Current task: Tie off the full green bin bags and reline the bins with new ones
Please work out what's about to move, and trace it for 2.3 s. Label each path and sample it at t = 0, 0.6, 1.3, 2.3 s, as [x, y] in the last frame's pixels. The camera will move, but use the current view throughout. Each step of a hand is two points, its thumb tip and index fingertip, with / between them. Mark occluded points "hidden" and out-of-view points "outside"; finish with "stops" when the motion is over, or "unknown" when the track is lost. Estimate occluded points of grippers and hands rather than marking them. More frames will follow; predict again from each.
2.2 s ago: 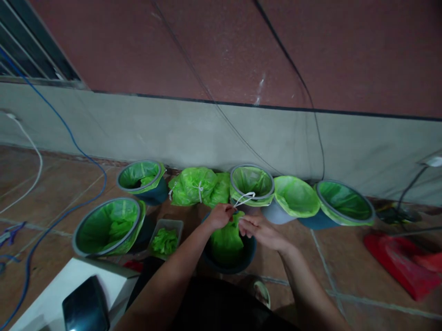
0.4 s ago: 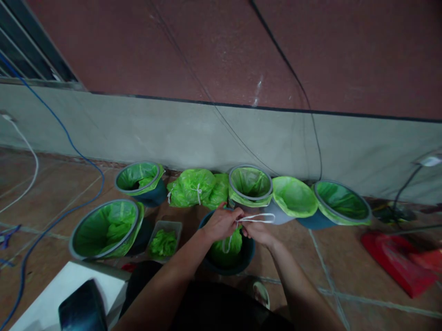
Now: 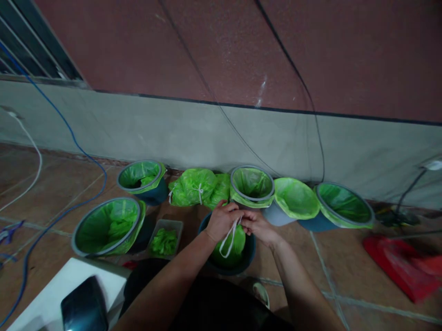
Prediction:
left hand: [241, 219]/[244, 217] [228, 213]/[227, 218] [244, 222]/[243, 224] [234, 216]/[239, 219]
right hand: [238, 222]/[236, 221] [255, 213]/[254, 219] [242, 210]/[242, 219] [242, 215]/[238, 215]

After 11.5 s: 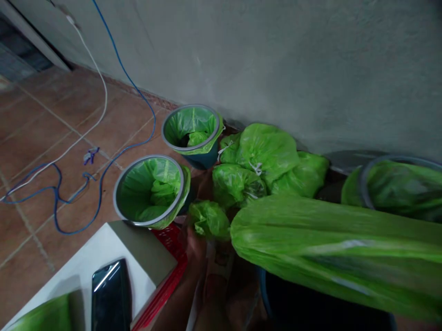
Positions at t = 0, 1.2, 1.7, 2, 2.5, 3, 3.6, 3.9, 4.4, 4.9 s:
left hand: [203, 225]/[195, 222] [224, 226]/[224, 224] outside unknown

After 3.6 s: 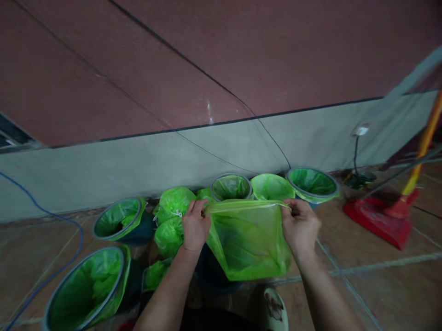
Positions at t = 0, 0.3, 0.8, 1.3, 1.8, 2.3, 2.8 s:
empty green bin liner: [247, 237] [248, 238] [221, 237] [218, 239] [221, 238] [226, 231] [227, 232]
left hand: [202, 213]/[209, 202] [195, 212]/[200, 202] [211, 220]/[215, 207] [210, 220]/[211, 202] [212, 221]/[213, 201] [205, 216]/[212, 206] [205, 215]/[212, 206]
right hand: [285, 205]/[283, 203] [282, 207]/[285, 200] [223, 222]/[219, 209] [221, 222]/[215, 208] [226, 216]/[218, 211] [239, 209]/[240, 195] [242, 204]/[235, 195]

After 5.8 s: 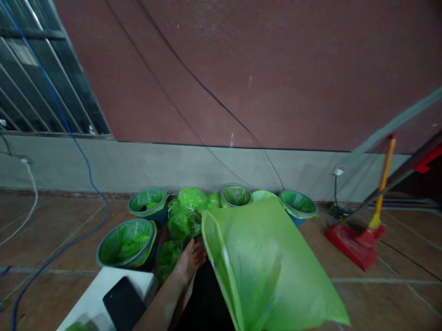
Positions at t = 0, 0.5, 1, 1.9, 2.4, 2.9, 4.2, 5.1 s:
empty green bin liner: hidden hidden [333, 323] [317, 319] [253, 284] [245, 273] [268, 266] [273, 260]
left hand: [195, 240]/[203, 243] [228, 245]/[235, 245] [263, 273]/[261, 274] outside/[261, 322] [210, 258]/[208, 252] [202, 256]/[199, 249] [203, 231]/[208, 224] [186, 206]/[183, 202]

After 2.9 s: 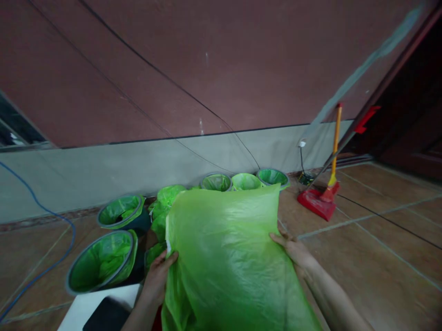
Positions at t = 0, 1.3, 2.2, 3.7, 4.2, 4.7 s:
empty green bin liner: [228, 257] [245, 246] [243, 243] [208, 220] [207, 226] [209, 222]
left hand: [181, 255]/[179, 248] [177, 230]/[181, 222] [147, 210]/[144, 207] [200, 216]/[204, 209] [205, 221]/[208, 219] [213, 222]/[217, 217]

